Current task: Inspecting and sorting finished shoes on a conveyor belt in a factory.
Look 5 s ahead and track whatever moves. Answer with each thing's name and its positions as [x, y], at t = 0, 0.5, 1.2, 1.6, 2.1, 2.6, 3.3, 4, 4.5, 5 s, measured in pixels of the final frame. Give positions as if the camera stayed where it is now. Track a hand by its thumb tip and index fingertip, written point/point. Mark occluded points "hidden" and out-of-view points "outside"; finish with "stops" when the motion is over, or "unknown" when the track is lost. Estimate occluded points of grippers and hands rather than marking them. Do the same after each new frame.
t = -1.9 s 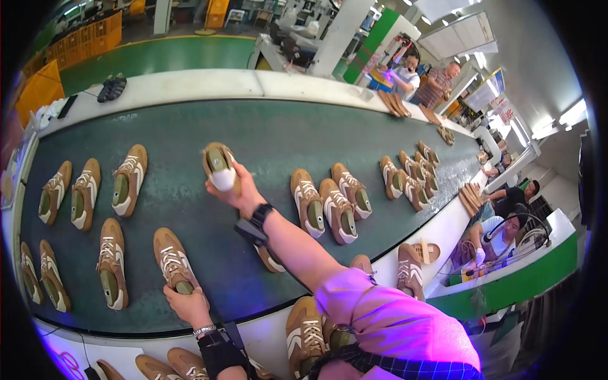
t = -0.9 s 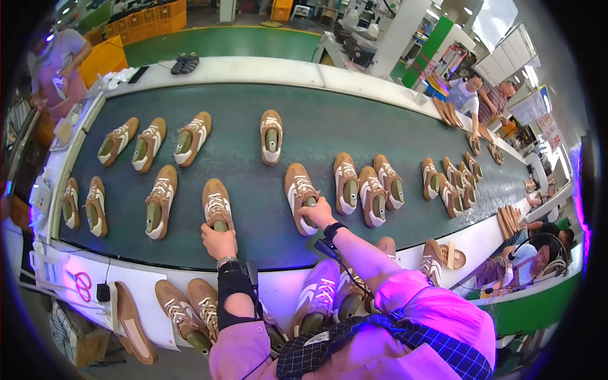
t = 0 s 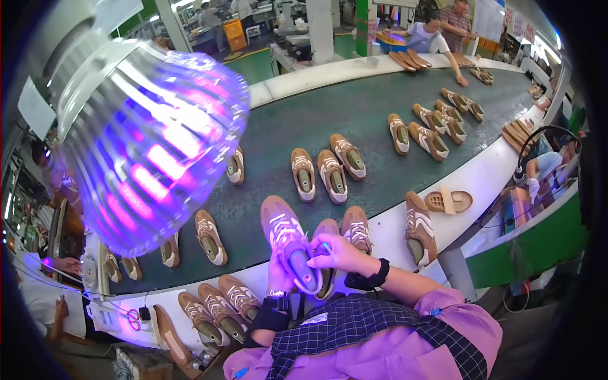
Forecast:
brown sneaker with white stripes: [288, 243] [284, 261] [279, 264] [308, 248] [298, 251] [303, 257] [299, 245] [310, 248] hidden hidden
brown sneaker with white stripes: [303, 174] [304, 172] [329, 179] [356, 223] [335, 219] [341, 237] [349, 221] [375, 209] [374, 212] [370, 216]
left hand: [274, 244]/[295, 236] [272, 266]/[283, 252] [269, 267]/[282, 253] [295, 253]/[305, 240] [286, 260]/[296, 245] [292, 268]/[298, 247] [285, 251]/[292, 236] [305, 269]/[313, 234] unknown
right hand: [312, 261]/[313, 244] [303, 182]/[315, 175] [348, 186]/[334, 184] [386, 242]/[364, 216] [358, 262]/[359, 224] [360, 234]/[335, 230] [364, 217]/[343, 210] [394, 214]/[374, 202] [392, 221]/[370, 201] [388, 225]/[367, 205]

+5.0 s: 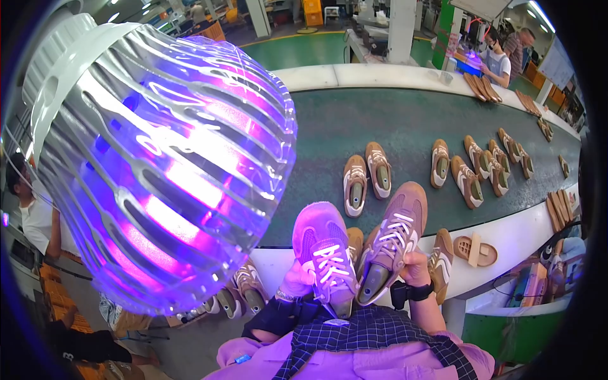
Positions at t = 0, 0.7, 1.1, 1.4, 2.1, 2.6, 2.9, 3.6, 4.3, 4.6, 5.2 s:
brown sneaker with white stripes: hidden [332, 252] [319, 251] [291, 257] [293, 236] [296, 237] [295, 237] [289, 241] [274, 215] [252, 198] [247, 195]
brown sneaker with white stripes: [392, 243] [391, 242] [390, 243] [393, 243] [390, 226] [387, 229] [387, 230] [390, 232] [373, 244] [355, 239] [309, 203]
right hand: [405, 259]/[393, 230] [403, 256]/[390, 231] [403, 252]/[391, 233] [407, 250]/[394, 232] [407, 226]/[398, 218] [402, 230]/[395, 222] [401, 231]/[394, 223] [400, 233]/[391, 225] [390, 231]/[373, 225] [367, 223]/[350, 223] [309, 192]/[298, 193]

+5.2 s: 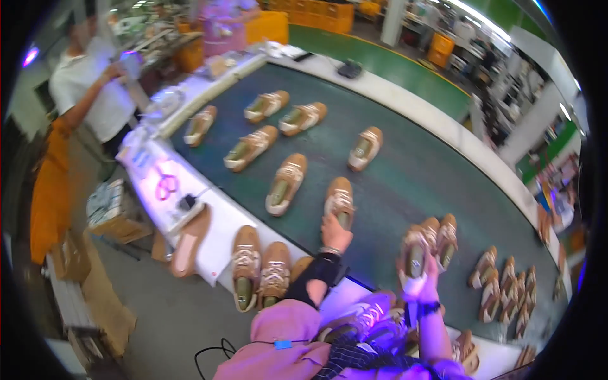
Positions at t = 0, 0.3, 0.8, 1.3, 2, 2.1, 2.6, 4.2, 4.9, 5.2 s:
brown sneaker with white stripes: [339, 203] [332, 201] [330, 201] [330, 201] hidden hidden hidden [366, 242] stops
brown sneaker with white stripes: [413, 259] [401, 220] [389, 177] stops
brown sneaker with white stripes: [430, 234] [430, 234] [430, 234] [411, 240] [351, 307] [350, 317] [352, 296] [385, 312] [389, 309] [391, 310]
brown sneaker with white stripes: [447, 241] [447, 241] [447, 241] [447, 241] [447, 241] [441, 239] [425, 230] [434, 339] [430, 333] [435, 335]
left hand: [339, 230]/[327, 217] [333, 229]/[320, 215] [330, 228]/[315, 212] [331, 231]/[313, 215] [343, 283]/[359, 282] [340, 289]/[352, 288] [341, 300]/[353, 296] [381, 329]/[391, 308] [390, 329]/[399, 303] [392, 329]/[402, 303]
right hand: [423, 251]/[411, 245] [412, 216]/[398, 212] [395, 229]/[401, 225] [402, 251]/[408, 255] [428, 281]/[430, 274] [439, 259]/[444, 257] [422, 239]/[430, 237] [446, 349]/[428, 327] [437, 339]/[426, 324] [443, 345]/[429, 325]

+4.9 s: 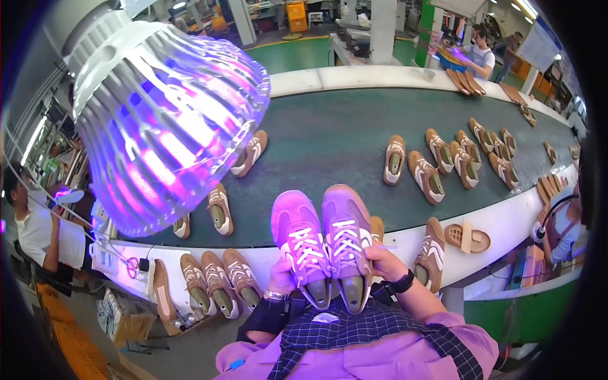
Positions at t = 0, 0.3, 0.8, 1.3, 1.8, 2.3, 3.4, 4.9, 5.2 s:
brown sneaker with white stripes: [301, 248] [302, 247] [286, 230] [290, 234] [291, 234] [291, 234] [276, 215] [265, 205] [269, 203]
brown sneaker with white stripes: [348, 247] [349, 247] [371, 213] [371, 223] [371, 224] [371, 224] [363, 232] [312, 143] [312, 143]
left hand: [290, 262]/[304, 238] [289, 260]/[305, 237] [274, 233]/[279, 220] [279, 234]/[285, 226] [281, 235]/[286, 228] [281, 235]/[288, 228] [263, 209]/[281, 201] [271, 218]/[252, 207] [295, 223]/[278, 206]
right hand: [362, 249]/[345, 242] [365, 251]/[345, 241] [384, 211]/[376, 204] [381, 221]/[374, 215] unknown

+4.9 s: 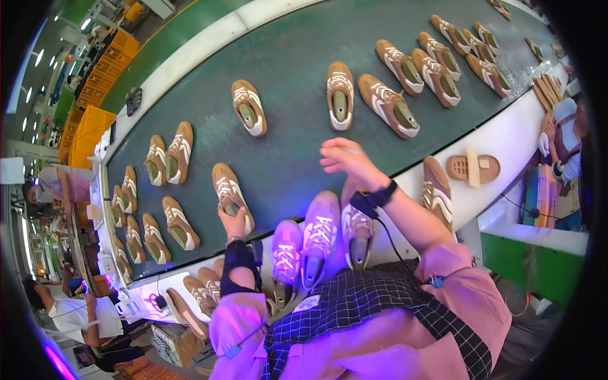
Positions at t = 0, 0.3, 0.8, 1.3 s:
brown sneaker with white stripes: [286, 258] [286, 258] [278, 257] [264, 269]
brown sneaker with white stripes: [319, 237] [319, 237] [319, 237] [285, 233]
brown sneaker with white stripes: [358, 231] [358, 231] [359, 232] [320, 258]
left hand: [242, 209]/[220, 204] [264, 216]/[238, 203] [289, 271]/[284, 253] [302, 266]/[280, 251]
right hand: [326, 150]/[324, 149] [374, 226]/[385, 209] [348, 248]/[372, 223] [324, 273]/[331, 242]

